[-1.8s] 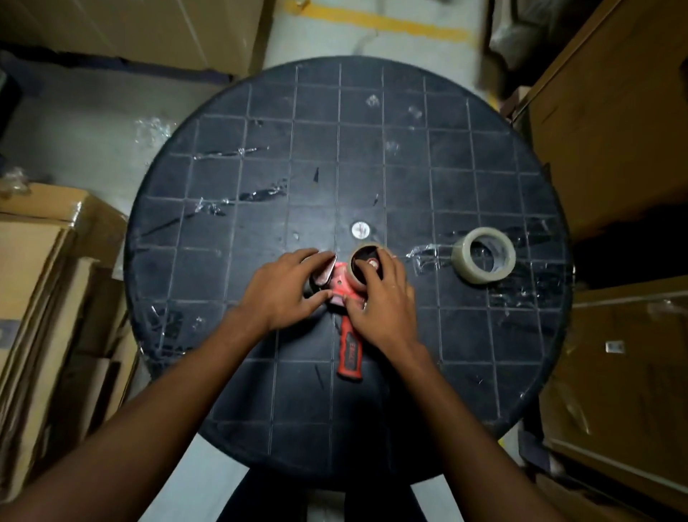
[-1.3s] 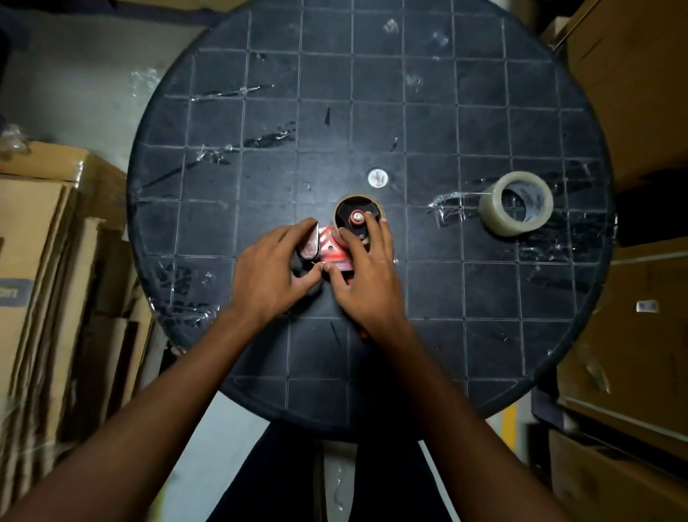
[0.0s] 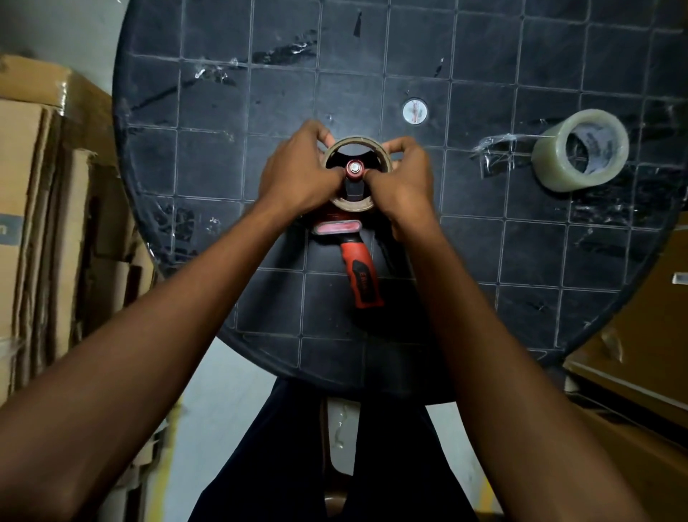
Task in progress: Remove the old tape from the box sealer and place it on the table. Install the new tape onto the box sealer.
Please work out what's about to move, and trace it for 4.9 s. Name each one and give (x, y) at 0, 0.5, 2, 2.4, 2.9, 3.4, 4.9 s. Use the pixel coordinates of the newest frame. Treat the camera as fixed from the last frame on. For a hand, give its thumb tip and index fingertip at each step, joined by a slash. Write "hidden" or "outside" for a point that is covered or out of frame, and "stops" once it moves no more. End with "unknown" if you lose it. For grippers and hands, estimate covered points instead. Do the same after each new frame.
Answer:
red and black tape dispenser: (342, 224) (344, 219) (440, 212) (426, 213) (403, 213) stops
nearly empty tape roll: (356, 172) (398, 100) (422, 79) stops
full clear tape roll: (581, 151) (581, 151) (588, 149) (573, 140) (423, 161) (416, 156) (417, 159)
left hand: (344, 173)/(334, 149) (339, 150)/(344, 142) (428, 159)/(432, 141) (419, 158)/(425, 138) (385, 133)/(395, 125) (393, 133)/(400, 121) (390, 196)/(383, 114)
right hand: (362, 173)/(379, 155) (416, 92)/(408, 113) (603, 148)/(608, 146) (603, 134)/(597, 122) (439, 127)/(430, 120) (438, 109)/(423, 122) (424, 180)/(429, 121)

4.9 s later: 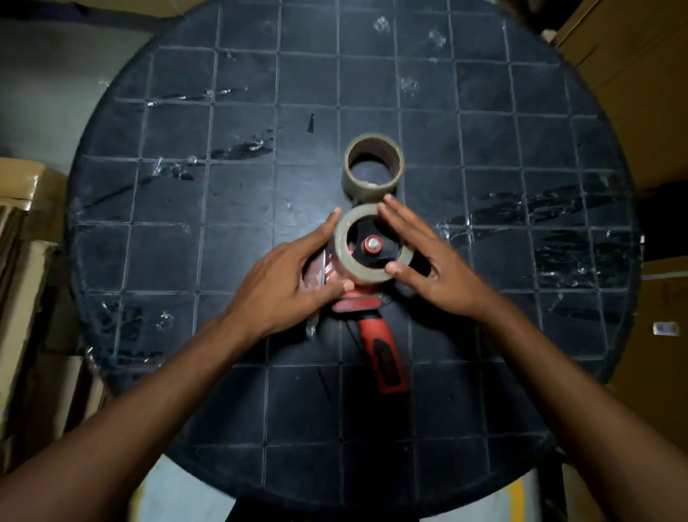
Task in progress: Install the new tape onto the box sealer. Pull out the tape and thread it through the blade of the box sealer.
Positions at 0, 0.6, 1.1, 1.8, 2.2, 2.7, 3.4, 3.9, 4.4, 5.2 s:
red and black tape dispenser: (359, 305) (351, 301) (348, 304) (349, 307) (350, 305) (344, 309) (346, 303) (348, 297) (351, 297) (342, 301)
full clear tape roll: (373, 243) (374, 248) (371, 249) (370, 251) (371, 249) (362, 252) (366, 248) (368, 245) (373, 246) (363, 245)
left hand: (349, 280)/(335, 203) (329, 293)/(292, 233) (324, 305)/(291, 247) (320, 310)/(293, 267) (315, 320)/(304, 309) (282, 315)/(285, 311) (314, 315)/(292, 243) (307, 301)/(281, 279) (309, 295)/(288, 287) (270, 293)/(283, 286)
right hand: (384, 262)/(381, 205) (348, 336)/(409, 259) (352, 327)/(408, 260) (352, 324)/(412, 259) (349, 324)/(410, 260) (349, 323)/(406, 257) (345, 319)/(406, 257) (344, 324)/(367, 327) (334, 336)/(340, 333) (335, 346)/(340, 330)

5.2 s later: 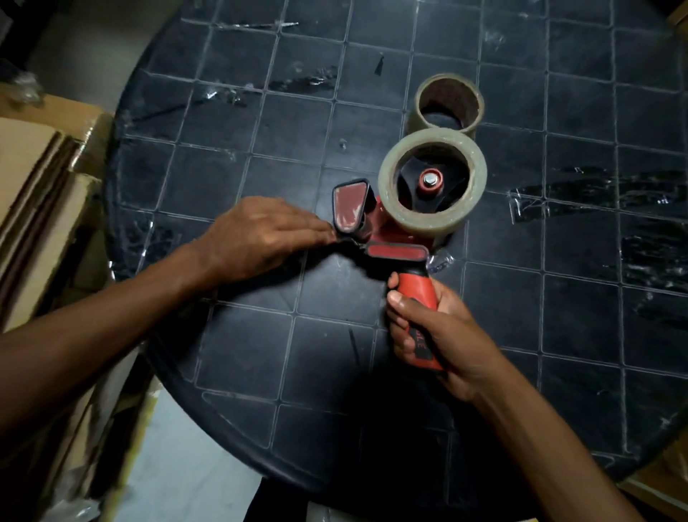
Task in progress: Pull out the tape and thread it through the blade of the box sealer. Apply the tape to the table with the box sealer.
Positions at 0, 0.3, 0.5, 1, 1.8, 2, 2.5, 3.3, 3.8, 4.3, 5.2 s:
red and black tape dispenser: (396, 248) (397, 261) (395, 261) (389, 267) (390, 273) (405, 292) (514, 409) outside outside outside outside
full clear tape roll: (432, 182) (430, 190) (429, 192) (409, 192) (401, 192) (384, 225) (492, 342) (633, 475) (656, 520) outside outside
left hand: (314, 230)/(327, 229) (280, 238)/(311, 231) (271, 266)/(305, 230) (304, 303)/(317, 241) (350, 349)/(329, 252) (347, 358)/(343, 256) (325, 402)/(326, 364) outside/(531, 431) outside/(579, 465) outside/(595, 487) outside/(591, 481)
right hand: (380, 297)/(387, 283) (382, 311)/(389, 298) (376, 315)/(389, 301) (377, 324)/(387, 313) (376, 311)/(400, 329) (398, 329)/(425, 341) (503, 451)/(529, 466) outside outside outside outside

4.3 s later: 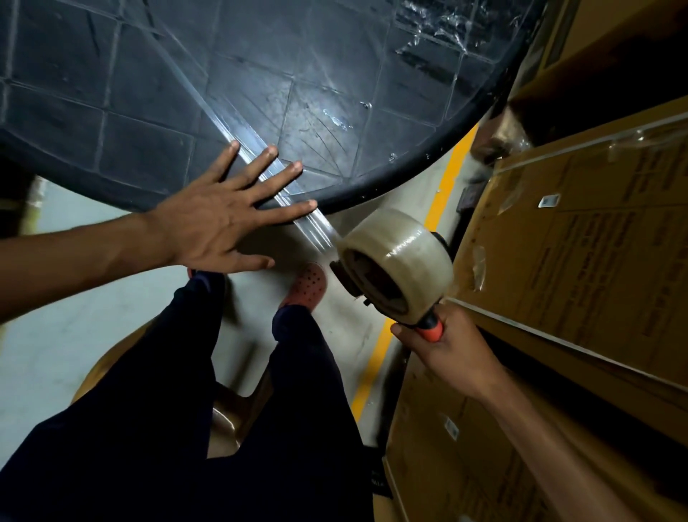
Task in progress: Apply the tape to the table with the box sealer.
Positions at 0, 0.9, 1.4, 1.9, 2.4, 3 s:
red and black tape dispenser: (406, 310) (389, 292) (370, 280) (376, 274) (310, 14) outside
full clear tape roll: (393, 264) (366, 254) (349, 239) (409, 216) outside outside
left hand: (276, 258)/(312, 194) (269, 251)/(310, 190) (275, 256)/(298, 173) (292, 256)/(303, 171) (245, 98)/(228, 1) (236, 84)/outside
right hand: (393, 326)/(418, 340) (382, 310)/(415, 322) (363, 309)/(395, 324) (354, 297)/(373, 328) (297, 35)/(291, 67) (283, 36)/(337, 19)

